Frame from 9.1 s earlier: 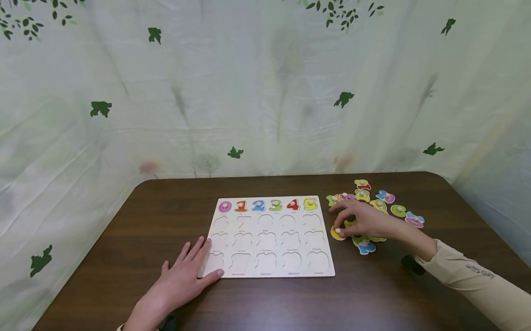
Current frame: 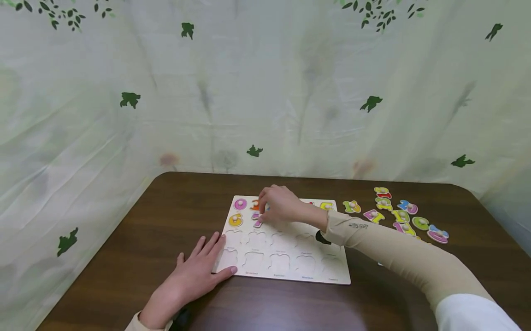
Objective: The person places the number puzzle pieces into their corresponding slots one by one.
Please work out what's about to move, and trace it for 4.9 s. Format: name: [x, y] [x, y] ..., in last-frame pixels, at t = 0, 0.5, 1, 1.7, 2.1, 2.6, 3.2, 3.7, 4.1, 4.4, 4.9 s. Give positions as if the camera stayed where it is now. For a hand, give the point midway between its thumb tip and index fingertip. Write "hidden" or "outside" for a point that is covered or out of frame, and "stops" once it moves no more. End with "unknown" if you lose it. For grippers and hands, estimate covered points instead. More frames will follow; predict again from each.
yellow number 8 puzzle piece: [398, 246] [398, 246] [398, 246] [398, 246] [398, 246] [398, 246] [398, 245] [397, 242] [383, 233] [359, 226] [318, 218]
right hand: [253, 217] [253, 219] [260, 211] [317, 194] [358, 195] [388, 218] [391, 245] [389, 241] [377, 232] [352, 226] [311, 218]

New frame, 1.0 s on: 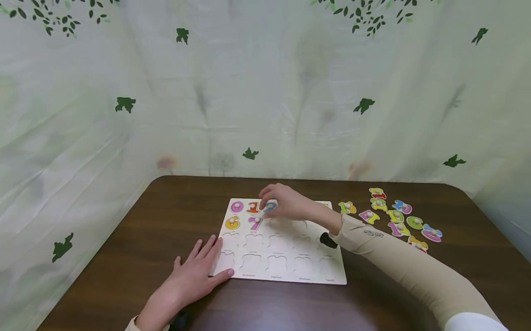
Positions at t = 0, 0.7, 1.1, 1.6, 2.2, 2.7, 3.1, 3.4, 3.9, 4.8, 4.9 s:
yellow number 8 puzzle piece: [393, 245] [393, 245] [393, 245] [393, 245] [392, 245] [391, 242] [378, 233] [354, 227] [314, 219] [278, 225] [278, 225]
right hand: [256, 213] [312, 195] [353, 196] [382, 217] [386, 245] [384, 241] [372, 232] [348, 227] [307, 219] [270, 222] [270, 222]

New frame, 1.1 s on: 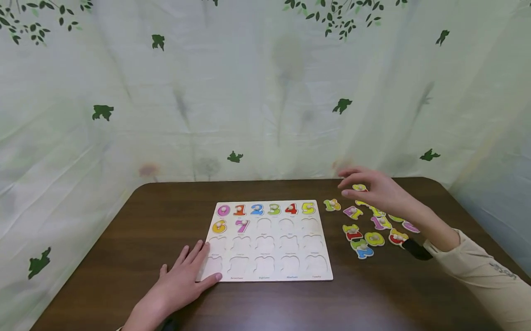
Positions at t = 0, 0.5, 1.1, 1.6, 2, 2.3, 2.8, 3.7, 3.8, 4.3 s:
yellow number 8 puzzle piece: [374, 239] [374, 239] [374, 238] [373, 236] [360, 228] [337, 223] [299, 218] [264, 225] stops
right hand: [333, 193] [362, 213] [367, 239] [366, 236] [354, 228] [331, 224] [291, 218] [256, 224] [256, 224] [271, 205]

